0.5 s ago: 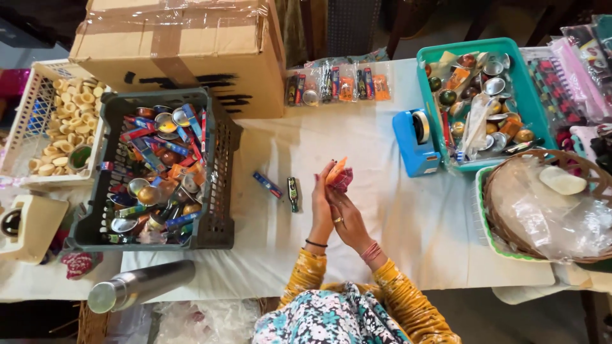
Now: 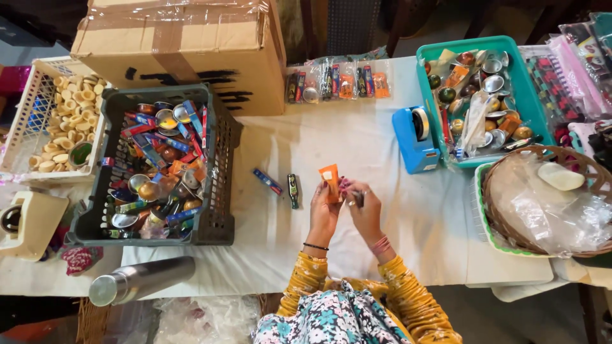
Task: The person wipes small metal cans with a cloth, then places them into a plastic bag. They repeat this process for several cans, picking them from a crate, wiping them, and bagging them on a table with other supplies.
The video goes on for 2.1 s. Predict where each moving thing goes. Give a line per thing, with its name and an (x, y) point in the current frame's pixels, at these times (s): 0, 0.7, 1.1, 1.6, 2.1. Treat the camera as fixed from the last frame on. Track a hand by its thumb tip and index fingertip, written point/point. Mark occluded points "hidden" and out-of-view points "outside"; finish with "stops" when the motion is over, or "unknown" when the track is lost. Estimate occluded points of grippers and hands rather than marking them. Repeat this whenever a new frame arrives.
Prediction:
small orange packet: (331, 180) (327, 176) (329, 187) (331, 200) (321, 186)
red patterned cloth: (351, 192) (326, 189) (332, 177) (344, 195) (334, 190)
left hand: (327, 184)/(332, 176) (295, 185)/(326, 173) (309, 186)/(328, 178) (333, 191)/(339, 188) (323, 189)/(328, 180)
right hand: (347, 193)/(351, 186) (332, 204)/(324, 183) (335, 200)/(327, 179) (354, 190)/(349, 180) (346, 198)/(342, 190)

